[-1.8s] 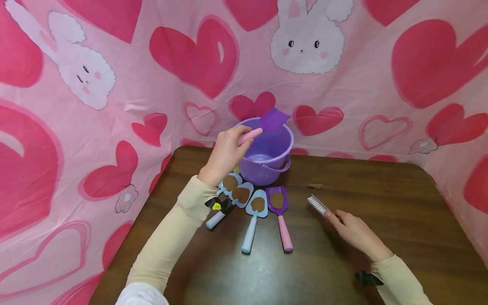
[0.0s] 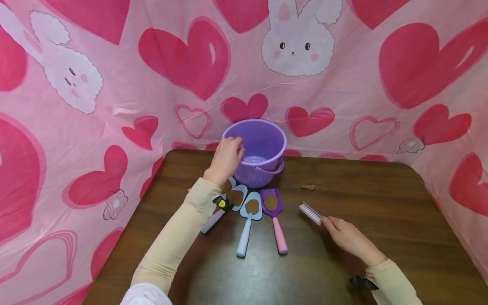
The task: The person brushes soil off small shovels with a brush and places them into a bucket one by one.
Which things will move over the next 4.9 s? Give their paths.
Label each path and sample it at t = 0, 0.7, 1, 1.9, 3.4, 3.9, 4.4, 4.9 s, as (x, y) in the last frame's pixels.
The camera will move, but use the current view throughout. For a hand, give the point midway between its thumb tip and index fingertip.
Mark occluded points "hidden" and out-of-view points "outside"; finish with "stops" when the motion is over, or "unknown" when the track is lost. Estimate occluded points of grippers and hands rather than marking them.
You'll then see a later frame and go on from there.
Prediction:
left hand: (242, 147) (235, 147) (232, 148) (248, 191) (283, 233) (284, 234) (276, 226) (270, 221)

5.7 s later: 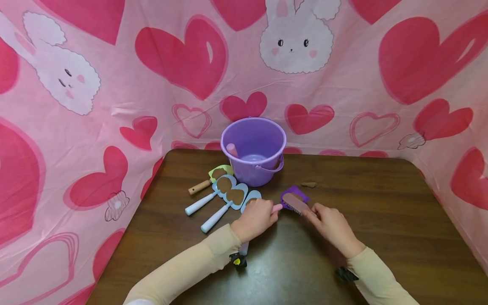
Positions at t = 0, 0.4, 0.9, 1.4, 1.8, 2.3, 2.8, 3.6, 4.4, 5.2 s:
pink brush with white bristles: (302, 208) (307, 204) (302, 203) (297, 206) (308, 201) (304, 201) (308, 198) stops
right hand: (310, 218) (314, 215) (310, 213) (307, 214) (314, 212) (311, 213) (315, 209) stops

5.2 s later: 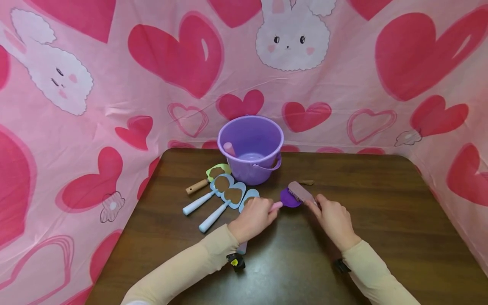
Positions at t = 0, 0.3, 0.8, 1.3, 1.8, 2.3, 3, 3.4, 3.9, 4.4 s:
pink brush with white bristles: (306, 197) (308, 195) (307, 191) (304, 194) (310, 188) (315, 185) (306, 195) (312, 190) (305, 193) (301, 197)
right hand: (314, 208) (315, 206) (314, 202) (312, 205) (317, 200) (323, 196) (314, 205) (319, 200) (314, 204) (310, 207)

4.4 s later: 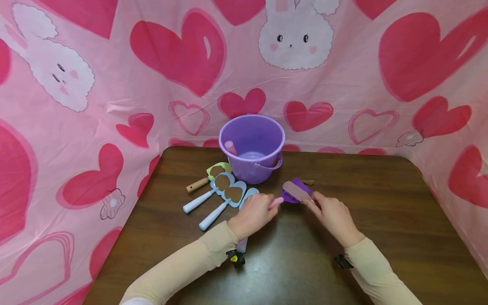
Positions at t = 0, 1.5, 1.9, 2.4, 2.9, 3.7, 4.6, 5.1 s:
pink brush with white bristles: (302, 197) (304, 207) (314, 198) (306, 207) (311, 203) (310, 204) (304, 208) (315, 199)
right hand: (311, 207) (307, 216) (317, 209) (308, 215) (312, 212) (311, 213) (306, 216) (316, 210)

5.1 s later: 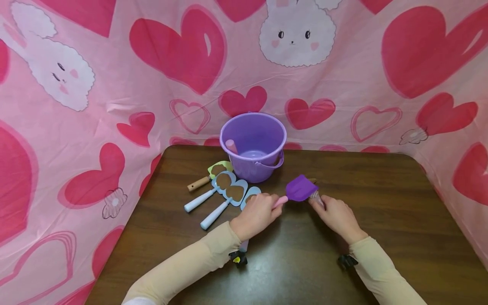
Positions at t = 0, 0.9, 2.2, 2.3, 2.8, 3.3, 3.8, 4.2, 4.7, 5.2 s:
purple shovel with pink handle: (286, 198) (287, 198) (287, 197) (287, 197) (284, 196) (274, 177) (250, 149) (249, 152) (241, 148) (239, 150)
pink brush with white bristles: (317, 198) (319, 199) (313, 204) (318, 200) (320, 197) (311, 201) (308, 206) (308, 210) stops
left hand: (279, 209) (279, 209) (280, 208) (279, 209) (278, 209) (265, 190) (242, 161) (243, 152) (242, 151) (240, 149)
right hand: (318, 209) (318, 208) (314, 213) (319, 210) (322, 209) (320, 208) (316, 212) (316, 216) stops

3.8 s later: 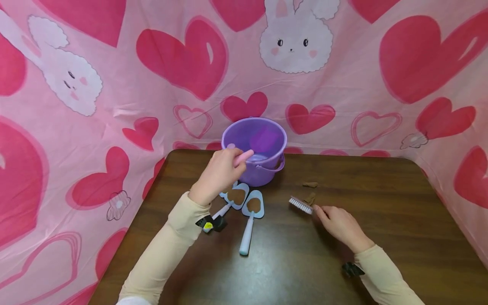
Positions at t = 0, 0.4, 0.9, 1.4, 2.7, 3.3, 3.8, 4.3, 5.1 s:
purple shovel with pink handle: (251, 152) (250, 156) (242, 152) (240, 153) stops
light blue shovel with teal-tipped handle: (251, 219) (251, 219) (251, 219) (251, 219) (251, 219) (255, 214) (269, 207) (274, 205) (274, 203)
pink brush with white bristles: (308, 209) (308, 213) (309, 214) (310, 214) (305, 212) (306, 212) (295, 208) (297, 203) (297, 200)
left hand: (243, 164) (244, 155) (243, 154) (241, 152) (247, 233) (249, 223) (263, 218) (270, 215) (271, 214)
right hand: (317, 215) (317, 219) (318, 221) (318, 222) (314, 219) (315, 220) (302, 219) (306, 215) (306, 212)

